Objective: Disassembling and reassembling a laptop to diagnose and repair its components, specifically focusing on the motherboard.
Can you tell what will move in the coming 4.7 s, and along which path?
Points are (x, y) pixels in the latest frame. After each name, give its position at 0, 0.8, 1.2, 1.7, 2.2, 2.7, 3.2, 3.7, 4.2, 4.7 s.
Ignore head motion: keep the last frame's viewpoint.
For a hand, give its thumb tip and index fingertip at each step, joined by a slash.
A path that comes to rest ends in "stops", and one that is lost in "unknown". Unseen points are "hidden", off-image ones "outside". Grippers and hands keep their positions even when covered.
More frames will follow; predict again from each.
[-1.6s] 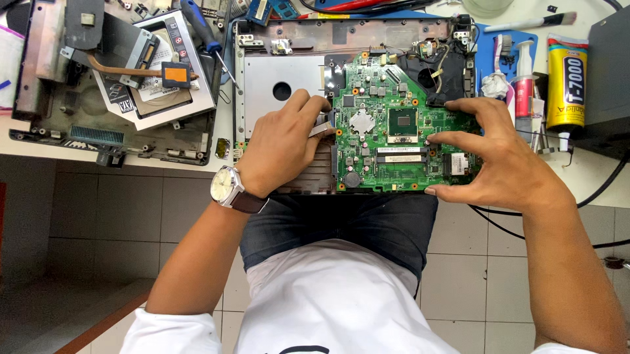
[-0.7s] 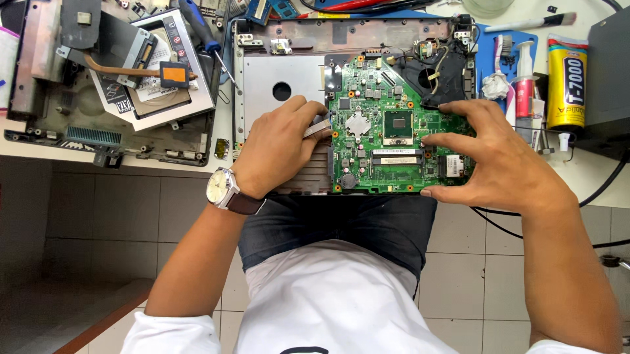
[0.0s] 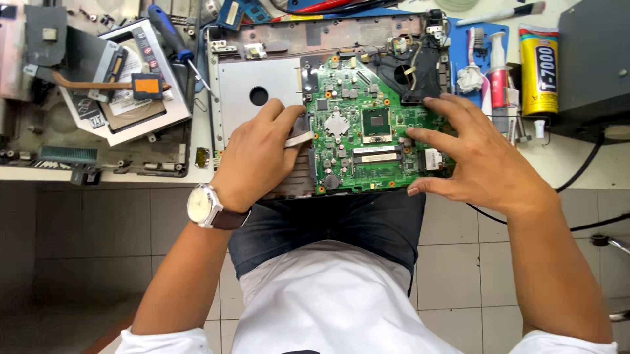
white flat ribbon cable: (298, 140) (301, 154) (302, 155) (305, 155) hidden hidden hidden hidden hidden hidden
grey cable with black power jack: (413, 64) (413, 64) (413, 64) (413, 64) (413, 64) (413, 64) (413, 64) (422, 61) (440, 50) (436, 61)
left hand: (294, 142)/(301, 113) (295, 159)/(307, 122) (301, 165)/(299, 148) (314, 147)/(310, 121) (352, 113)/(346, 92) (368, 114)/(359, 92) (381, 113)/(374, 96) (385, 119)/(384, 96) (386, 116)/(385, 86) (369, 116)/(362, 91)
right hand: (412, 189)/(407, 138) (369, 163)/(361, 136) (363, 160)/(356, 133) (332, 160)/(329, 116) (348, 151)/(354, 111) (370, 165)/(388, 119) (409, 108)/(420, 95) (426, 87)/(437, 68) (459, 68)/(470, 38) (454, 83)/(465, 56)

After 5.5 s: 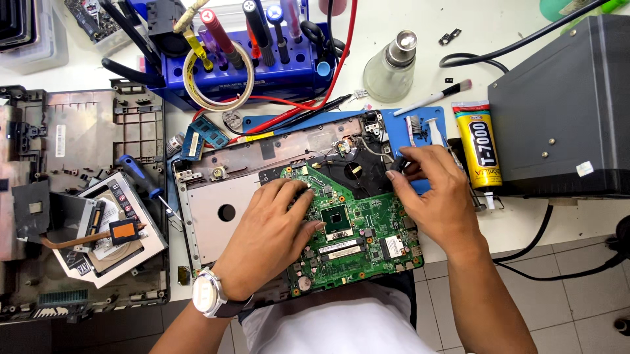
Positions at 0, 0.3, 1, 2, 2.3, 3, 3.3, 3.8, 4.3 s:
grey cable with black power jack: (375, 153) (373, 155) (363, 156) (370, 138) (366, 150) (356, 158) (355, 156) (358, 162) (358, 164)
left hand: (323, 223)/(311, 197) (322, 222)/(312, 195) (323, 221)/(313, 195) (337, 173)/(338, 148) (338, 179)/(328, 166) (331, 155)/(321, 153) (333, 147)/(325, 145) (348, 187)/(347, 159) (347, 180)/(342, 163)
right hand: (395, 173)/(400, 152) (391, 173)/(393, 152) (358, 178)/(363, 154) (388, 147)/(387, 137) (382, 159)/(372, 155) (359, 175)/(360, 164) (365, 173)/(362, 170) (375, 176)/(372, 176) (378, 178)/(374, 179)

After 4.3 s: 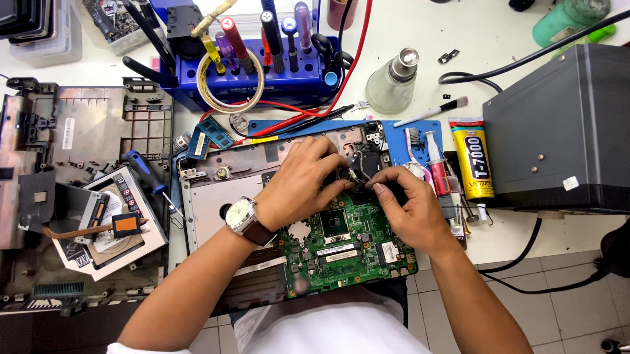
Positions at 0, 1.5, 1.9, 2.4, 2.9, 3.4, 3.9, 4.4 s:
left hand: (348, 185)/(344, 169) (333, 159)/(326, 145) (336, 157)/(328, 142) (360, 167)/(361, 149) (376, 174)/(367, 153) (376, 176)/(366, 152) (373, 172)/(366, 150) (364, 176)/(361, 160)
right hand: (377, 185)/(374, 185) (412, 178)/(417, 165) (411, 178)/(412, 175) (409, 174)/(406, 173) (411, 168)/(406, 167) (409, 167)/(404, 165) (399, 158)/(397, 152) (396, 157)/(395, 141)

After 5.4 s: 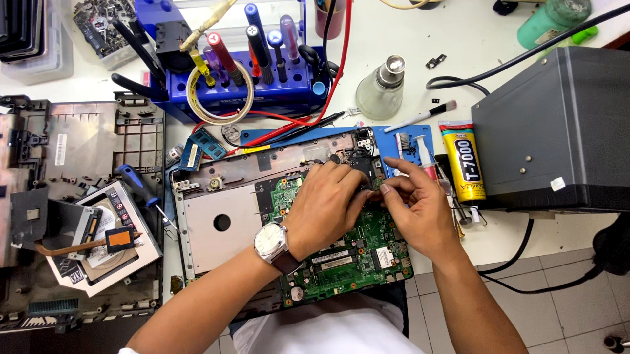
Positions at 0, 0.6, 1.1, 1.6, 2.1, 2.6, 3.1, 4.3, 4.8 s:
grey cable with black power jack: hidden (359, 172) (356, 171) (345, 170) (330, 164) (333, 171) (362, 178) (367, 191) (368, 188)
left hand: (367, 193)/(362, 186) (352, 193)/(350, 182) (340, 193)/(340, 182) (337, 193)/(338, 179) (329, 198)/(329, 179) (325, 202)/(321, 153) (338, 193)/(344, 174) (365, 180)/(374, 159) (362, 174)/(370, 153)
right hand: (387, 188)/(384, 161) (367, 160)/(361, 144) (360, 160)/(359, 154) (355, 164)/(354, 165) (344, 162)/(340, 159) (366, 186)/(369, 182) (370, 201)/(384, 180) (382, 168)/(376, 155) (379, 174)/(375, 173)

